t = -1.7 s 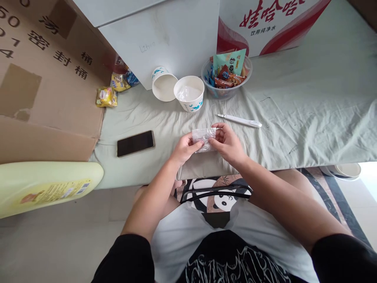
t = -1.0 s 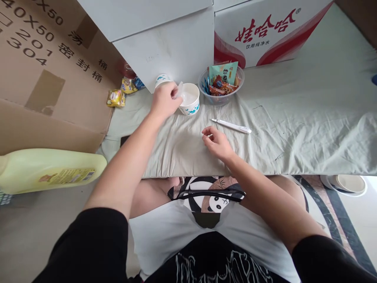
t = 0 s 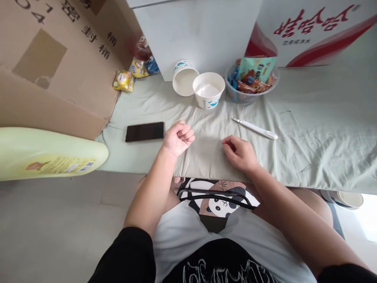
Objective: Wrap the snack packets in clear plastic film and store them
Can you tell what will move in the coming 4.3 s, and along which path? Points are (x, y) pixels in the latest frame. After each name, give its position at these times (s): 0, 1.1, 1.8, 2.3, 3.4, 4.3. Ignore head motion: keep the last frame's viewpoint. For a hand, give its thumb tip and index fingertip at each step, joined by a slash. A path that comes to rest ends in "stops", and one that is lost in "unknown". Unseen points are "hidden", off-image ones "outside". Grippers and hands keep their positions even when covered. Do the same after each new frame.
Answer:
yellow snack packet: (123, 81) (119, 83) (189, 123) (209, 124) (215, 126) (207, 121)
clear plastic film sheet: (123, 81) (119, 83) (189, 121) (209, 124) (216, 125) (207, 121)
left hand: (190, 116)/(175, 128) (148, 125)/(146, 138) (157, 118)/(149, 131) (195, 118)/(182, 131) (210, 131)/(208, 121) (207, 128)/(198, 114)
right hand: (225, 145)/(222, 145) (129, 96)/(124, 88) (193, 134)/(197, 136) (213, 137)/(217, 137) (211, 139)/(223, 125) (252, 130)/(251, 125)

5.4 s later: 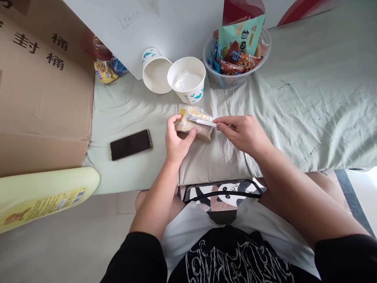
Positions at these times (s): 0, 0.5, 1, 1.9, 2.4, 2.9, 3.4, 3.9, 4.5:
yellow snack packet: (196, 123) (195, 123) (196, 122) (205, 132) (210, 128) (209, 128) (208, 135) (210, 130) (209, 125)
clear plastic film sheet: (196, 123) (195, 122) (196, 121) (195, 129) (201, 128) (196, 127) (203, 151) (215, 147) (199, 123)
white craft knife: (211, 123) (226, 124) (247, 126) (257, 114) stops
left hand: (196, 130)/(179, 116) (196, 129)/(181, 118) (197, 128)/(181, 118) (182, 124)/(173, 118) (168, 125)/(167, 116) (194, 140)/(193, 136) (194, 150)/(196, 159) (201, 139)/(197, 134) (182, 122)/(183, 132)
right hand: (218, 124)/(211, 125) (232, 125)/(229, 129) (250, 123)/(245, 127) (224, 128)/(213, 125) (251, 107)/(242, 99) (223, 124)/(222, 129) (221, 140)/(221, 144) (222, 137)/(215, 133) (207, 139)/(207, 114)

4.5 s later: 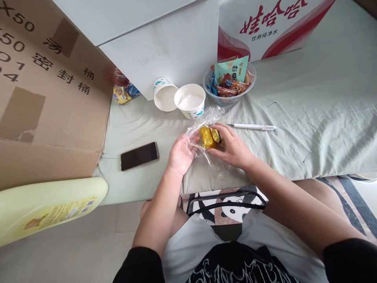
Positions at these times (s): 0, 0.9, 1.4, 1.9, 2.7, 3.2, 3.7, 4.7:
yellow snack packet: (210, 137) (220, 136) (244, 82) (222, 79) (221, 78) (225, 77) stops
clear plastic film sheet: (201, 135) (192, 150) (189, 148) (189, 154) (184, 157) (201, 160) (204, 143) (206, 152)
left hand: (188, 135)/(188, 143) (182, 138)/(182, 142) (171, 137)/(169, 147) (169, 138)/(167, 148) (168, 138)/(166, 148) (193, 142)/(190, 149) (167, 124)/(190, 126) (179, 132)/(184, 139)
right hand: (209, 150)/(208, 128) (213, 137)/(218, 127) (241, 97)/(246, 79) (227, 73)/(225, 70) (219, 81)/(218, 70) (214, 149)/(210, 139) (218, 141)/(221, 130) (237, 127)/(234, 134)

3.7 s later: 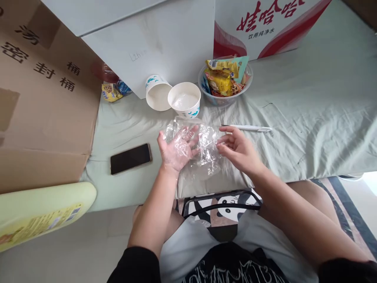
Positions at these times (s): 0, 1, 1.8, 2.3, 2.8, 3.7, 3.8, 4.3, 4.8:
clear plastic film sheet: (199, 145) (202, 155) (212, 140) (207, 139) (208, 146) (209, 143) (209, 142) (210, 144) (211, 138)
left hand: (159, 126)/(184, 128) (173, 134)/(178, 141) (174, 132)/(169, 130) (170, 130)/(162, 132) (156, 132)/(155, 134) (172, 133)/(165, 127) (172, 135)/(164, 127) (160, 137)/(151, 127) (163, 134)/(155, 122)
right hand: (213, 144)/(216, 132) (233, 129)/(230, 136) (255, 109)/(253, 118) (245, 120)/(254, 112) (257, 118)/(255, 119) (255, 118)/(253, 112) (255, 121)/(253, 113) (261, 122)/(267, 122) (246, 125)/(256, 106)

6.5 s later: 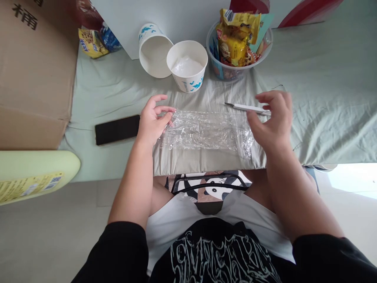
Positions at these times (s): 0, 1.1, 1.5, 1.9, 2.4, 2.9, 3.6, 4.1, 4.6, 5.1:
clear plastic film sheet: (206, 130) (198, 133) (209, 115) (207, 125) (204, 127) (206, 124) (208, 126) (209, 130) (212, 131) (211, 123)
left hand: (172, 115)/(167, 99) (181, 115)/(167, 86) (164, 92)/(175, 98) (198, 116)/(190, 119) (181, 102)/(175, 111) (195, 119)/(181, 99) (193, 123)/(192, 113) (194, 119)/(193, 123) (186, 107)/(186, 115) (201, 124)/(193, 109)
right hand: (248, 113)/(250, 100) (214, 137)/(212, 121) (217, 118)/(225, 125) (216, 118)/(224, 124) (213, 116)/(222, 124) (218, 113)/(220, 116) (228, 118)/(226, 106) (228, 115)/(231, 117) (239, 105)/(226, 98) (224, 111)/(230, 98)

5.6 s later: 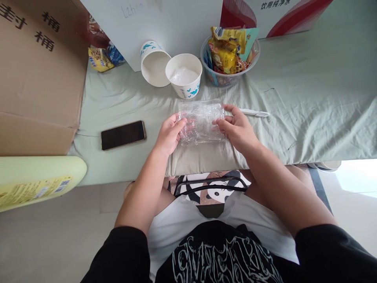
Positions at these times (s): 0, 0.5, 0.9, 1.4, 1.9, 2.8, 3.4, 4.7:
clear plastic film sheet: (201, 122) (201, 120) (201, 122) (201, 119) (203, 125) (202, 125) (201, 116) (201, 134)
left hand: (189, 116)/(188, 115) (190, 120)/(188, 116) (191, 120)/(185, 117) (187, 123)/(187, 118) (178, 110)/(178, 123) (191, 129)/(185, 117) (186, 119)/(182, 115) (197, 121)/(195, 123)
right hand: (213, 118)/(219, 108) (212, 120)/(213, 119) (210, 123)/(210, 126) (211, 122)/(209, 120) (225, 113)/(221, 118) (208, 127)/(211, 120) (206, 126)/(212, 127) (200, 130)/(205, 122)

